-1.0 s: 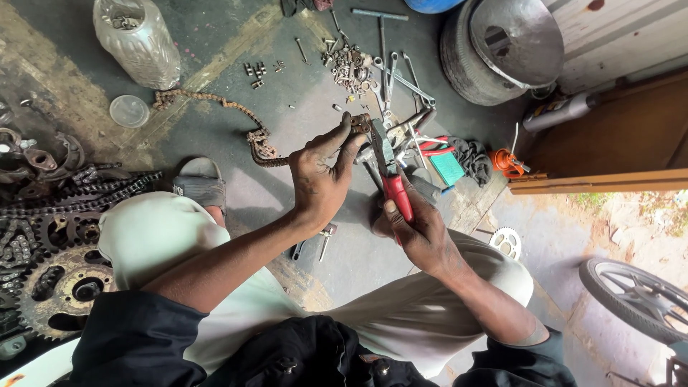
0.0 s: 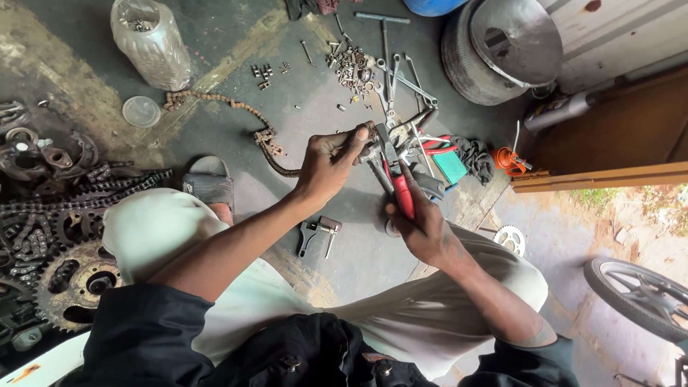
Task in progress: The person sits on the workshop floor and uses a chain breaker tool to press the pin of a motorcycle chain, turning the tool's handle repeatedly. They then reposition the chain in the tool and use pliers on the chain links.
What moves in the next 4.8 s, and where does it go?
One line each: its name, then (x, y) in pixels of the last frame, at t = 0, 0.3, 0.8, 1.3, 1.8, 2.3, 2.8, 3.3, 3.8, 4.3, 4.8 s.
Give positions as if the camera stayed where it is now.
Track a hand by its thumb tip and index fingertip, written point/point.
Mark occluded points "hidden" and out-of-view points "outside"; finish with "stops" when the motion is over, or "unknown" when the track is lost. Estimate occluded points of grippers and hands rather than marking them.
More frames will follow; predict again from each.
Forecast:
rusty motorcycle chain: (264, 138) (267, 135) (270, 132) (270, 133) (268, 134) (275, 136) (279, 136) (285, 131) (281, 134) (248, 139) (248, 143)
red-handled pliers: (397, 178) (393, 179) (397, 181) (396, 183) (394, 181) (395, 178) (410, 171) (388, 190) (389, 175) (350, 159) (308, 118)
small rusty chain link: hidden hidden hidden hidden hidden hidden hidden (366, 116) (366, 113) (314, 131) (282, 93)
left hand: (366, 135)/(376, 138) (367, 136)/(371, 150) (368, 136)/(361, 167) (367, 133)/(363, 167) (360, 133)/(353, 168) (362, 138)/(350, 170) (357, 136)/(342, 166) (363, 127)/(369, 125) (360, 159)/(356, 175) (357, 184)/(350, 189) (355, 170)/(349, 176)
right hand: (392, 209)/(404, 164) (387, 208)/(404, 159) (388, 207)/(408, 159) (391, 211)/(405, 173) (392, 208)/(403, 171) (402, 197)/(416, 161) (399, 191)/(402, 173) (382, 214)/(371, 197) (380, 198)/(379, 188) (346, 174)/(342, 160) (292, 122)/(297, 126)

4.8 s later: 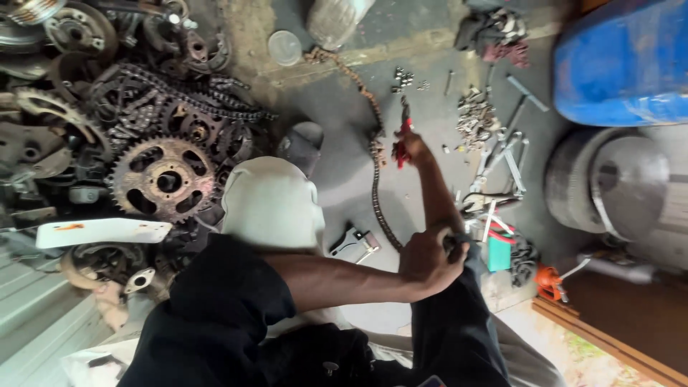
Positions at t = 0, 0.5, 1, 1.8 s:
rusty motorcycle chain: (376, 147) (379, 143) (393, 140) (403, 162)
red-handled pliers: (404, 133) (405, 118) (411, 188) (408, 248)
small rusty chain link: (404, 101) (409, 87) hidden hidden
left hand: (463, 245)/(448, 243) (459, 240)/(445, 241) (486, 218)/(470, 188) (499, 236)/(527, 220)
right hand: (394, 131)/(394, 136) (404, 115)/(401, 117) (434, 177)/(435, 167) (588, 243)/(597, 207)

